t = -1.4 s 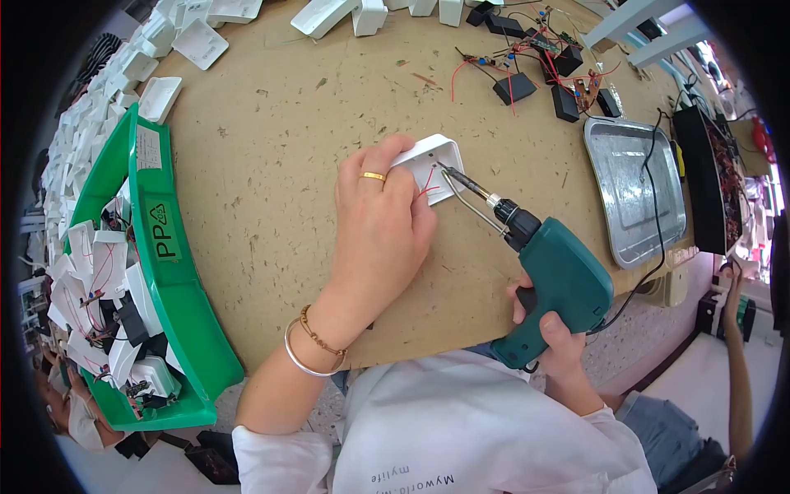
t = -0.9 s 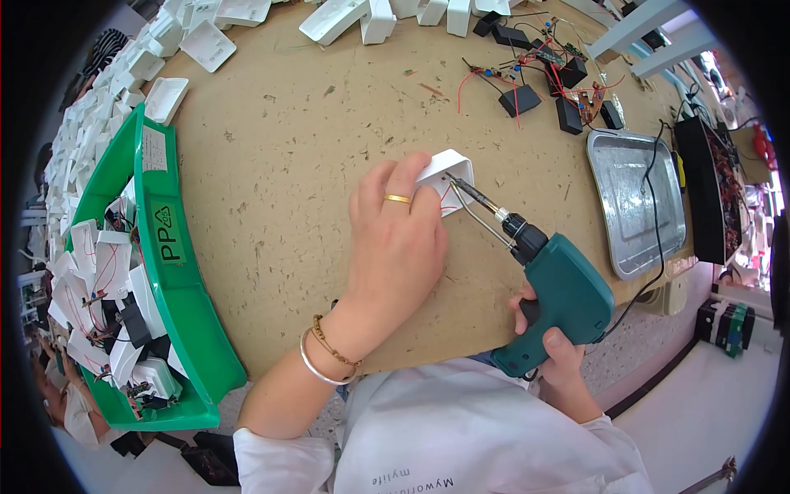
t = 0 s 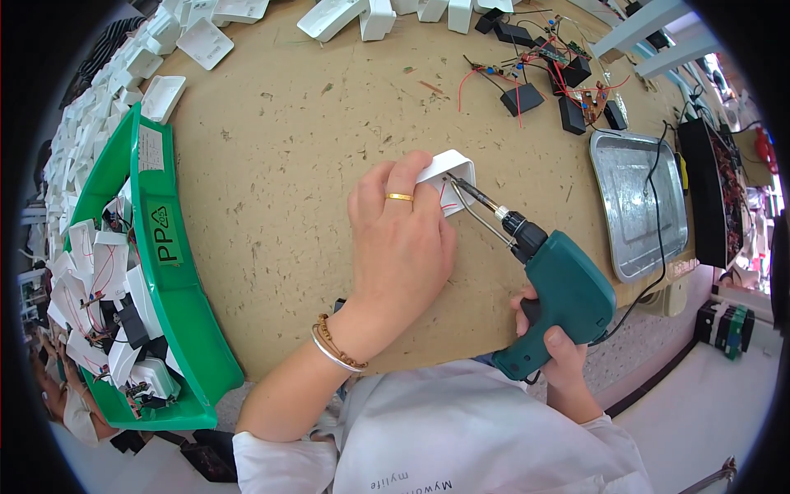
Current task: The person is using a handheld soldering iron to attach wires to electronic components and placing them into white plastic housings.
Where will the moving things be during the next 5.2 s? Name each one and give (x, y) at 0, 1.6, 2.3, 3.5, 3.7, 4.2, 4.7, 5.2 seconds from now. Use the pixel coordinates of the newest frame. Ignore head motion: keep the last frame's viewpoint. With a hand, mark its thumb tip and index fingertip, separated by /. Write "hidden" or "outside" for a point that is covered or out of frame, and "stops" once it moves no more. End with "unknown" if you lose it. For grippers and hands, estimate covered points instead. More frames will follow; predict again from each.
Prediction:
teal soldering gun: (564, 282) (564, 282) (575, 294) (578, 329) (565, 329) (553, 323) (546, 307) (547, 303)
white plastic housing: (448, 179) hidden (449, 180) (441, 193) (446, 191) (455, 186) stops
right hand: (553, 335)/(529, 284) (547, 326)/(531, 289) (561, 342)/(534, 299) (557, 377)/(535, 323) (540, 377)/(521, 320) (525, 369)/(513, 317) (517, 355)/(509, 304) (514, 350)/(511, 303)

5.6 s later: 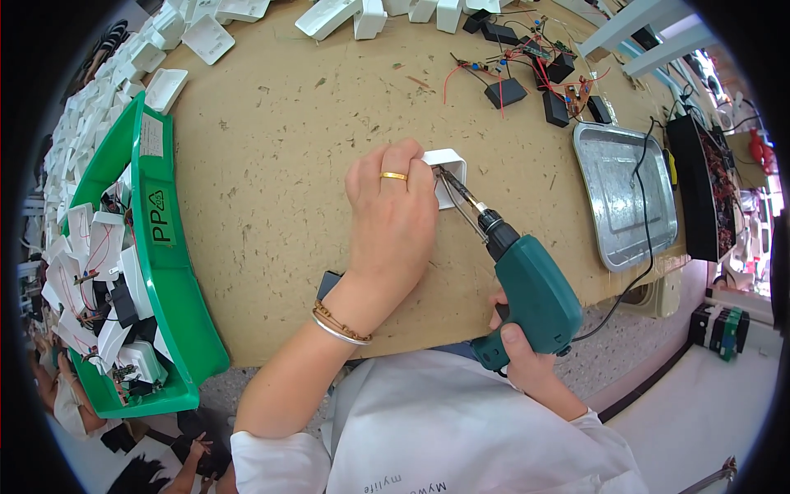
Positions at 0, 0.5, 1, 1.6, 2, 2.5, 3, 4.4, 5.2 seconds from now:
teal soldering gun: (533, 287) (534, 284) (579, 315) (573, 295) (581, 280) (577, 290) (558, 304) (589, 281) (588, 263)
white plastic housing: (443, 176) (442, 176) (440, 178) (416, 182) (41, 257) (98, 244) stops
white plastic housing: (327, 15) (327, 15) (327, 15) (327, 15) (327, 15) (327, 15) (328, 61) (379, 177) (379, 177)
black battery with wired circuit board: (328, 284) (327, 284) (328, 285) (189, 323) (122, 342) hidden hidden hidden hidden
black battery with wired circuit board: (476, 21) (476, 21) (476, 21) (476, 21) (476, 21) (476, 21) (476, 21) (471, 26) (224, 212)
right hand: (501, 330)/(499, 292) (501, 329)/(502, 287) (547, 359)/(531, 307) (554, 340)/(533, 292) (562, 319)/(547, 269) (560, 330)/(535, 284) (538, 346)/(518, 297) (582, 318)/(547, 281) (582, 296)/(551, 267)

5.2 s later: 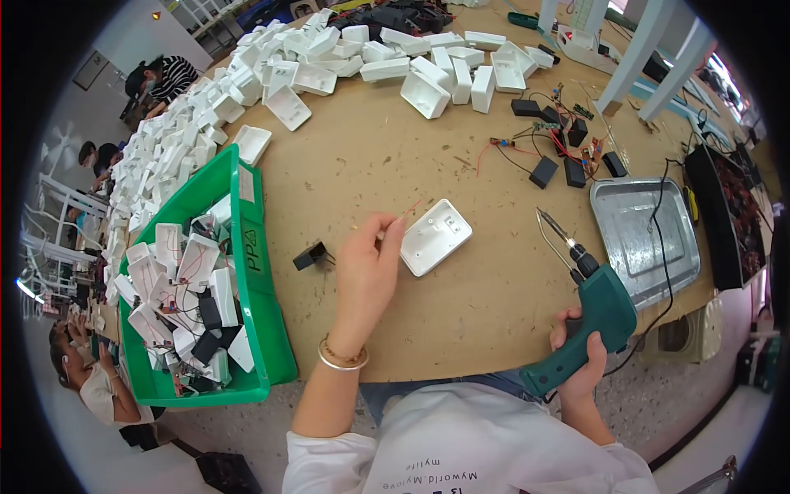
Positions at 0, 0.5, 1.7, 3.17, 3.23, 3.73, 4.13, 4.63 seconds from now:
teal soldering gun: (604, 304) (609, 317) (572, 333) (568, 328) (568, 328) (570, 326) (580, 331) (587, 333)
white plastic housing: (433, 237) (464, 250) (472, 248) (473, 249) (473, 249) (473, 249) (473, 249) (460, 255)
black battery with wired circuit board: (310, 256) (339, 265) (344, 269) (346, 270) (346, 270) (346, 269) (346, 269) (346, 253)
left hand: (401, 224)/(395, 229) (460, 278)/(458, 270) (466, 271)/(463, 267) (466, 275)/(464, 274) (465, 274)/(464, 273) (466, 276)/(464, 274) (465, 273)/(464, 274) (397, 290)/(402, 278)
right hand: (598, 332)/(574, 311) (601, 352)/(575, 321) (556, 372)/(546, 333) (550, 365)/(542, 335) (550, 364)/(543, 337) (551, 360)/(545, 340) (562, 370)/(550, 336) (571, 370)/(555, 337)

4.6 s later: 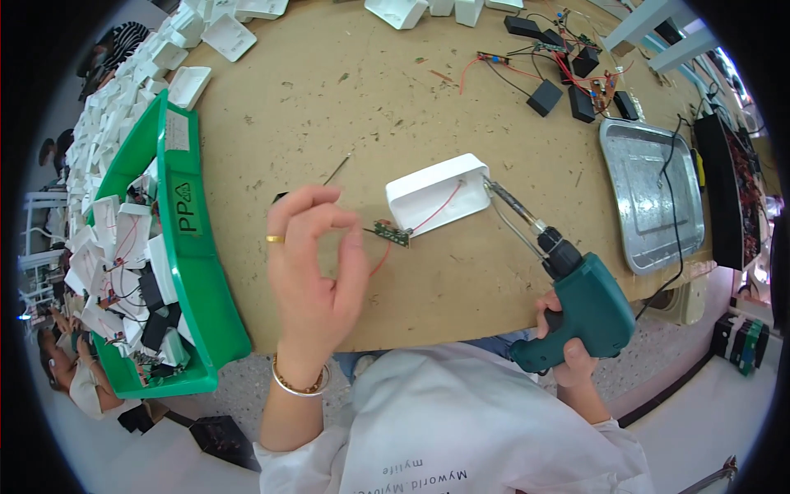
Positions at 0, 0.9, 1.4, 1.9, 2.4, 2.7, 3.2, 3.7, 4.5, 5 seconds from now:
teal soldering gun: (591, 299) (588, 298) (590, 296) (586, 297) (592, 297) (595, 305) (574, 315) (570, 305) (565, 297) (565, 297)
white plastic housing: (438, 194) (438, 194) (438, 194) (438, 194) (439, 194) (440, 193) (450, 191) stops
black battery with wired circuit board: (280, 199) (280, 199) (278, 224) (321, 236) (309, 236) stops
left hand: (352, 242)/(356, 226) (376, 290)/(392, 276) (377, 259)/(378, 251) (420, 246)/(428, 240) (426, 216)/(425, 210) (433, 221)/(419, 223) (437, 214)/(430, 220) (442, 214)/(437, 216) (443, 213)/(435, 207) unknown
right hand: (572, 345)/(551, 296) (569, 344)/(548, 294) (574, 345)/(550, 292) (569, 347)/(545, 289) (575, 345)/(550, 290) (576, 354)/(550, 299) (548, 362)/(531, 305) (543, 350)/(531, 296) (535, 339)/(527, 296) (534, 339)/(527, 300)

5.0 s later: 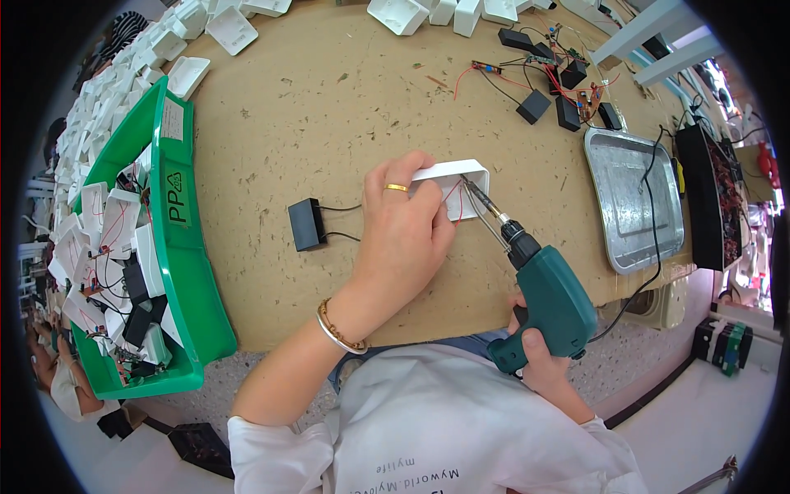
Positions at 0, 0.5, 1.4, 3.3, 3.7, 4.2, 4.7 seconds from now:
teal soldering gun: (553, 294) (552, 294) (574, 313) (580, 296) (582, 295) (596, 294) (624, 294)
white plastic housing: (231, 31) (231, 31) (231, 31) (344, 65) (333, 113) (477, 211) (467, 213)
right hand: (525, 334)/(515, 299) (523, 332)/(517, 299) (549, 355)/(532, 309) (564, 342)/(538, 301) (572, 335)/(542, 294) (587, 333)/(555, 292) (616, 325)/(587, 286)

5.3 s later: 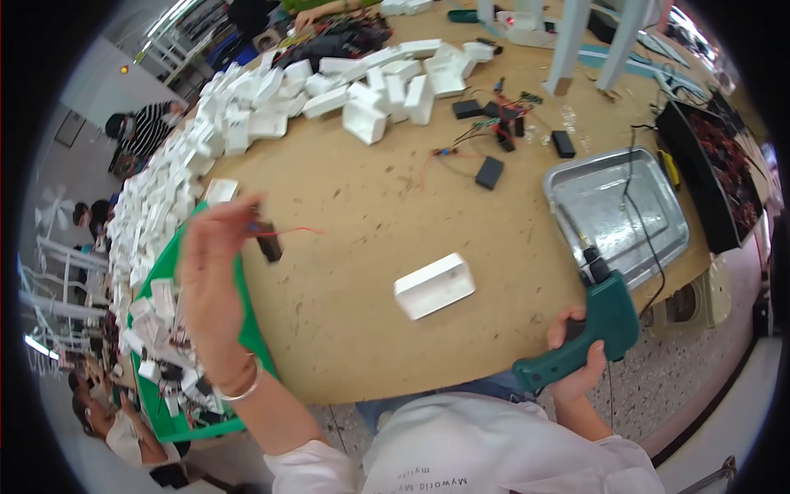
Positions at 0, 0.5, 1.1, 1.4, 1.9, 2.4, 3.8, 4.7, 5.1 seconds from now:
teal soldering gun: (610, 311) (609, 309) (576, 351) (565, 361) (559, 363) (560, 362) (553, 359) stops
white plastic housing: (434, 285) (434, 285) (449, 277) (452, 274) stops
black battery with wired circuit board: (268, 242) (309, 324) (334, 337) stops
left hand: (224, 215)/(257, 206) (370, 303)/(380, 302) (447, 293)/(439, 291) (448, 292)/(440, 285) (448, 291)/(443, 278) (448, 291)/(442, 285) stops
right hand: (603, 342)/(572, 313) (606, 336)/(577, 306) (563, 391)/(540, 350) (546, 400)/(532, 355) (530, 403)/(532, 358) (529, 404)/(531, 358) (526, 398)/(531, 354) (524, 393)/(530, 369) (523, 394)/(529, 367)

